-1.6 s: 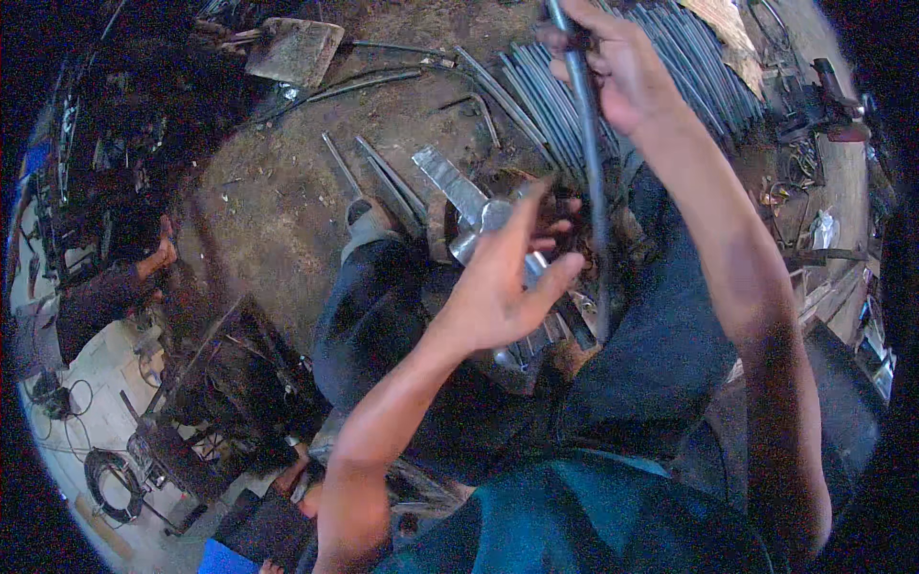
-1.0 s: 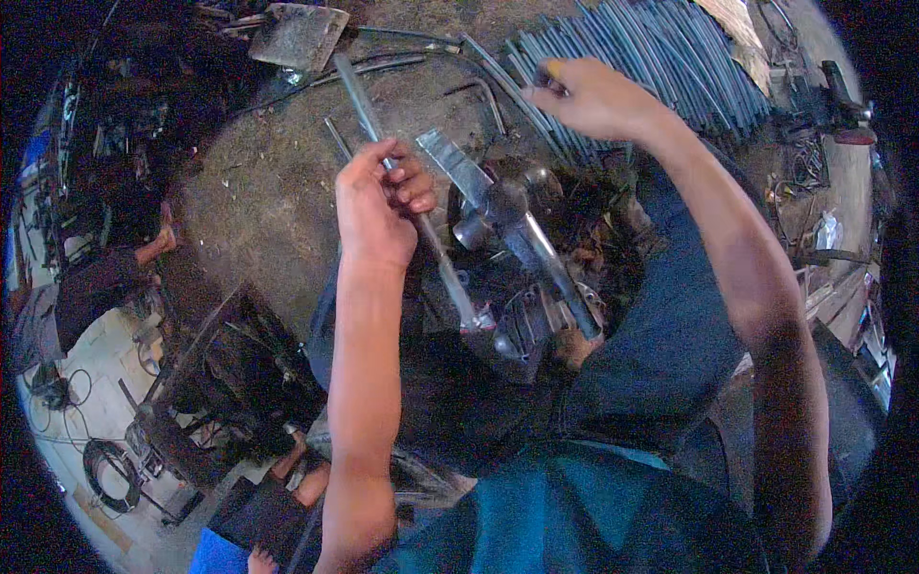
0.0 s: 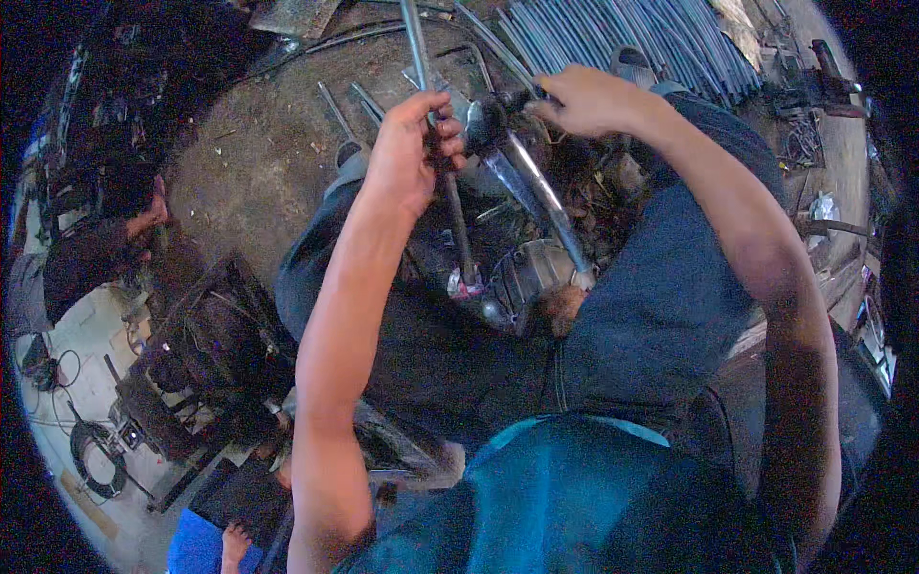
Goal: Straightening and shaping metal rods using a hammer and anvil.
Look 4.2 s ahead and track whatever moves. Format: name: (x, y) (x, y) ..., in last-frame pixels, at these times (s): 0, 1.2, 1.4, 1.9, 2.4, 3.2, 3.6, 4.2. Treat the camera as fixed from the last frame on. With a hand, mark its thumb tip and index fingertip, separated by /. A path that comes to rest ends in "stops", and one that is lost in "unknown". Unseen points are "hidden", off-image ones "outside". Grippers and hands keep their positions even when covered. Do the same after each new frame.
grey metal rod: (438, 136) (460, 169) (493, 152) (604, 136) (603, 159) (547, 142) (594, 204) (597, 212)
ball-peen hammer with steel handle: (523, 172) (523, 172) (523, 172) (523, 172) (488, 175) (391, 317) (422, 324) (446, 293)
left hand: (442, 96)/(446, 111) (480, 174)/(494, 167) (501, 166)/(524, 150) (490, 172)/(510, 147) (510, 175)/(477, 166) (412, 301)/(410, 325) (452, 326)/(443, 348) (482, 297)/(471, 286)
right hand: (531, 111)/(541, 95) (522, 158)/(525, 151) (561, 111)/(516, 164) (600, 75)/(572, 123) (568, 100)/(572, 129) (536, 154)/(552, 141) (581, 208)/(592, 202) (573, 215)/(583, 195)

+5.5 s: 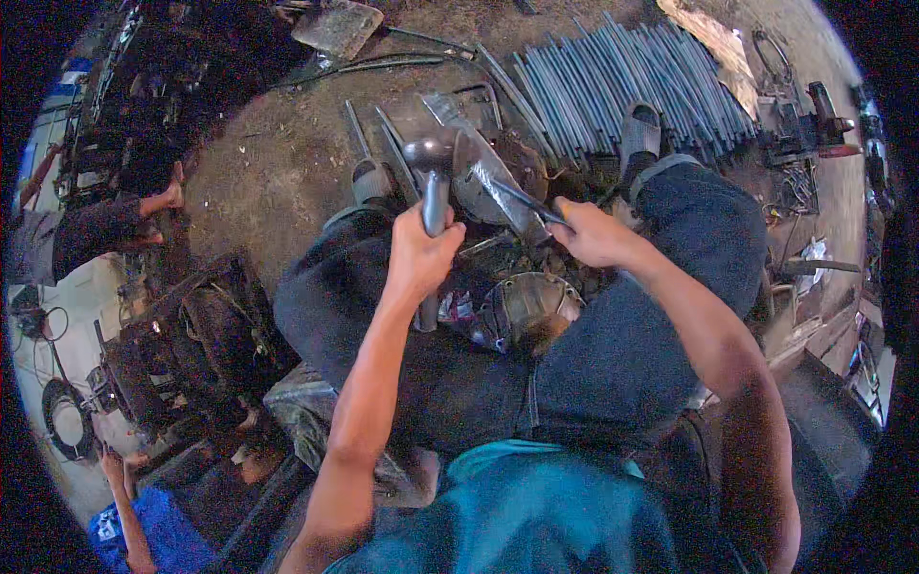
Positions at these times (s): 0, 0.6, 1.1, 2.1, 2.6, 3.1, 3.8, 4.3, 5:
ball-peen hammer with steel handle: (435, 204) (450, 195) (445, 204) (432, 203) (407, 202) (407, 194) (411, 206) (415, 181) (392, 188)
left hand: (461, 229)/(449, 231) (472, 225)/(459, 224) (465, 230)/(457, 227) (454, 209)/(442, 211) (448, 210)/(433, 217) (435, 215)/(424, 218) (453, 219)/(439, 222) (441, 209)/(432, 208) (433, 210)/(419, 215)
right hand: (553, 228)/(564, 219) (558, 224)/(560, 205) (554, 226)/(562, 219) (550, 221)/(554, 205) (546, 217)/(553, 217) (546, 214)/(559, 218) (547, 210)/(555, 211) stops

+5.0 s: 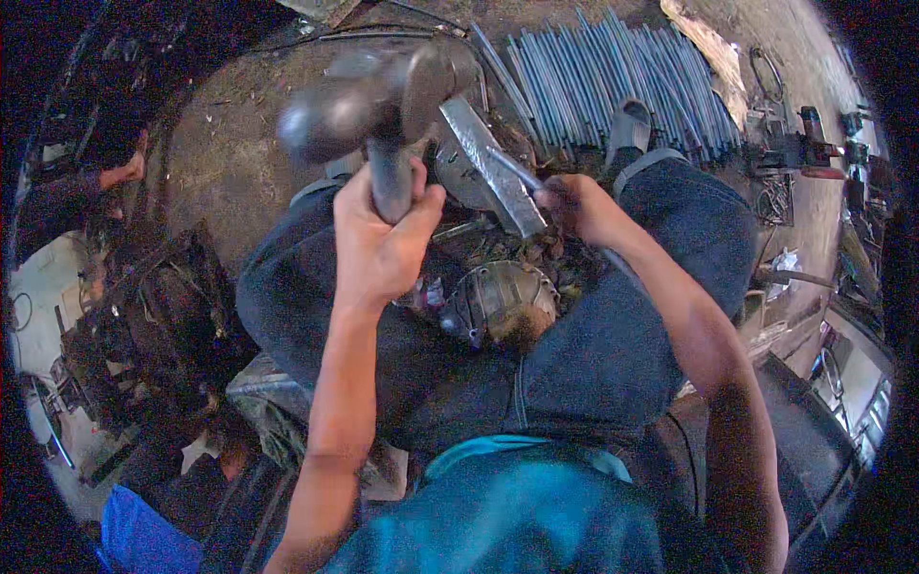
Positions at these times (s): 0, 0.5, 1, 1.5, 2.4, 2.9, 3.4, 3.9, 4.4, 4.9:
grey metal rod: (574, 218) (577, 214) (592, 230) (575, 227) (578, 226) (573, 223) (580, 225) (597, 234) (582, 232) (577, 227)
ball-peen hammer with steel handle: (389, 165) (426, 166) (454, 172) (410, 155) (440, 179) (449, 182) (359, 127) (442, 159) (415, 188) (457, 175)
left hand: (435, 193)/(419, 198) (448, 195)/(436, 187) (461, 201)/(449, 196) (438, 193)/(422, 193) (444, 207)/(434, 204) (461, 210)/(453, 208) (422, 170)/(410, 170) (448, 200)/(437, 192) (445, 216)/(431, 215) (468, 210)/(457, 207)
right hand: (541, 196)/(550, 203) (545, 196)/(555, 209) (549, 202)/(556, 210) (547, 206)/(549, 221) (542, 199)/(550, 209) (541, 196)/(544, 206) (550, 192)/(546, 208) (561, 210)/(566, 211) (548, 199)/(544, 211) (543, 199)/(554, 209)

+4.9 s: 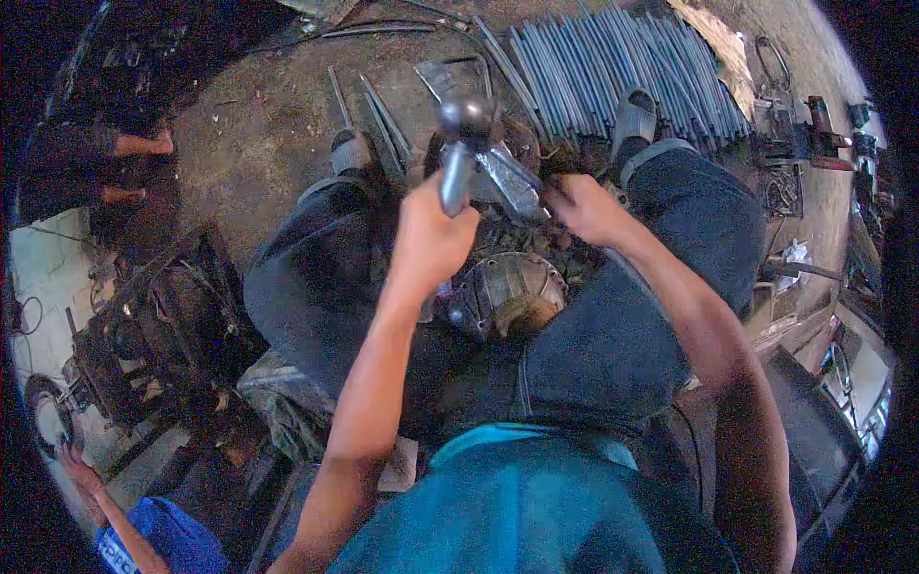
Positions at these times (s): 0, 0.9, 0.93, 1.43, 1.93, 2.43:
ball-peen hammer with steel handle: (457, 172) (447, 171) (439, 170) (456, 188) (262, 145) (358, 136)
left hand: (468, 206)/(458, 203) (459, 203)/(451, 197) (451, 201)/(443, 197) (468, 205)/(463, 203) (372, 168)/(350, 166) (411, 186)/(399, 182)
right hand: (545, 193)/(557, 203) (540, 197)/(549, 202) (538, 195)/(546, 201) (538, 199)/(546, 204) (535, 205)/(540, 211) (549, 193)/(545, 204)

